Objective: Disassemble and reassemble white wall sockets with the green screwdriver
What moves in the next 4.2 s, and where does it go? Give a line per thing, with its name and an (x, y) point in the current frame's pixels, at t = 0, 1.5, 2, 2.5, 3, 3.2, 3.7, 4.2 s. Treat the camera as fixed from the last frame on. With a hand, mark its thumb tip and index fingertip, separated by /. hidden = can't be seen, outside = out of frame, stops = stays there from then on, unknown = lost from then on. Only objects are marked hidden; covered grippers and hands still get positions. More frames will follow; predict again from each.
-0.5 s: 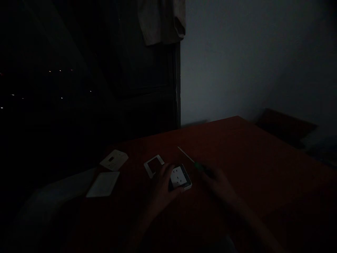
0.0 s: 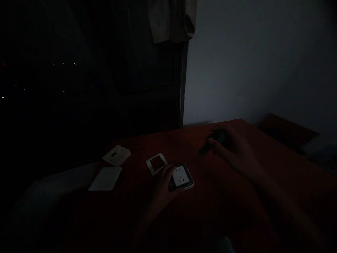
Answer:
green-handled screwdriver: (206, 148) (193, 154) (193, 153) (191, 153) stops
right hand: (210, 142)/(210, 133) (191, 150)/(190, 139) (191, 148)/(188, 137) (192, 152)/(184, 137) (189, 151)/(184, 139) (190, 150)/(183, 138) (192, 148)/(184, 135) (188, 151)/(184, 137)

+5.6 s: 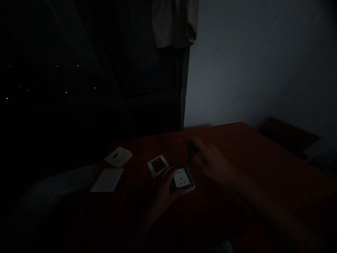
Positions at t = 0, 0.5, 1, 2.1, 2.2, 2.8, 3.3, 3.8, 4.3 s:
right hand: (191, 153)/(184, 137) (191, 152)/(187, 138) (191, 152)/(186, 134) (190, 149)/(190, 140) (192, 150)/(189, 139) (191, 156)/(183, 140) (192, 153)/(186, 138) (191, 153)/(187, 137) (189, 154)/(190, 143)

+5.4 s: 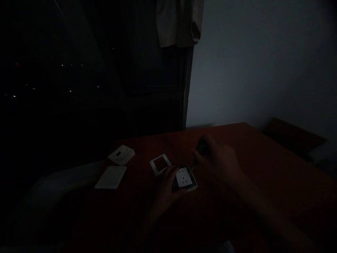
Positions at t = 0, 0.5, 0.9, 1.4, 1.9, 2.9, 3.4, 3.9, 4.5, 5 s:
green-handled screwdriver: (199, 155) (205, 167) (204, 175) (206, 176) (206, 179) (207, 179) (206, 179) (208, 176) (207, 166) (195, 162)
left hand: (184, 191)/(182, 169) (144, 189)/(147, 180) (129, 194)/(136, 189) (142, 200)/(148, 199) (166, 182)/(170, 181) (175, 179)/(179, 182) (174, 179)/(178, 180) (174, 179)/(178, 180) (172, 180)/(175, 175) (179, 192)/(174, 169)
right hand: (193, 150)/(202, 146) (210, 159)/(216, 167) (210, 168)/(211, 176) (213, 170)/(211, 175) (214, 171)/(213, 177) (214, 172)/(213, 176) (215, 172)/(214, 177) (216, 171)/(214, 174) (220, 162)/(219, 163) (196, 155)/(197, 152)

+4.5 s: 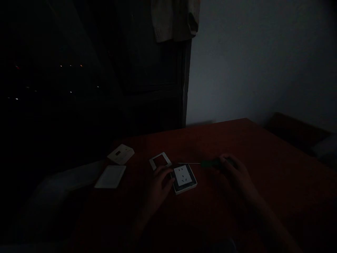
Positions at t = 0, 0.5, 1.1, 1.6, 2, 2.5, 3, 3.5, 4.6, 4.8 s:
green-handled screwdriver: (207, 163) (193, 159) (189, 162) (178, 154) (178, 155) (176, 155) (177, 153) (176, 155) stops
left hand: (172, 178)/(175, 173) (179, 190)/(174, 166) stops
right hand: (220, 159)/(219, 160) (194, 152)/(196, 149) (189, 154)/(191, 151) (174, 154)/(174, 146) (175, 156)/(173, 147) (174, 156)/(171, 146) (173, 152)/(173, 143) (174, 156)/(169, 143) (172, 156)/(171, 144) (176, 160)/(167, 145)

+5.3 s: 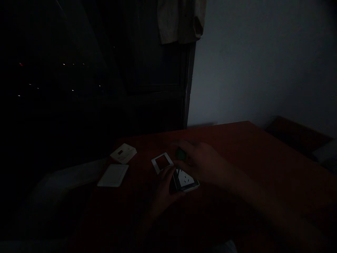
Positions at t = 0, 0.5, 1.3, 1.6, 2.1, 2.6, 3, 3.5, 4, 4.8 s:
right hand: (180, 160)/(172, 144) (176, 160)/(172, 145) (178, 155)/(175, 140) (180, 157)/(171, 140) (178, 158)/(173, 144) (180, 154)/(176, 144) (179, 153)/(178, 143) (180, 154)/(175, 143) (183, 155)/(176, 141) (175, 157)/(175, 150)

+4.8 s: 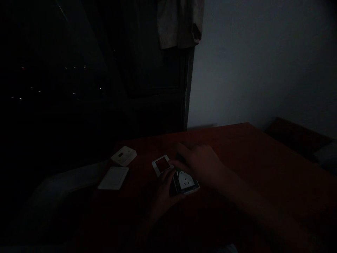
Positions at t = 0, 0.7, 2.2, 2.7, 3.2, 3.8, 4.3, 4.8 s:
green-handled screwdriver: (180, 159) (179, 158) (179, 157) (193, 158) (203, 170) (202, 169) (198, 170) (197, 171)
white square socket cover frame: (162, 165) (162, 165) (162, 165) (162, 165) (164, 164) (165, 164) (188, 178) (190, 179)
left hand: (181, 195)/(177, 169) (182, 195)/(177, 169) (182, 195)/(177, 170) (182, 195)/(178, 170) (166, 177)/(167, 168) (164, 175)/(167, 173) (184, 193)/(190, 189) (182, 193)/(182, 172)
right hand: (175, 160)/(175, 152) (179, 162)/(170, 148) (171, 157)/(181, 151) (194, 148)/(199, 146) (209, 167)/(203, 170) (199, 173)/(196, 176) (196, 174)/(194, 179) (195, 174)/(193, 179)

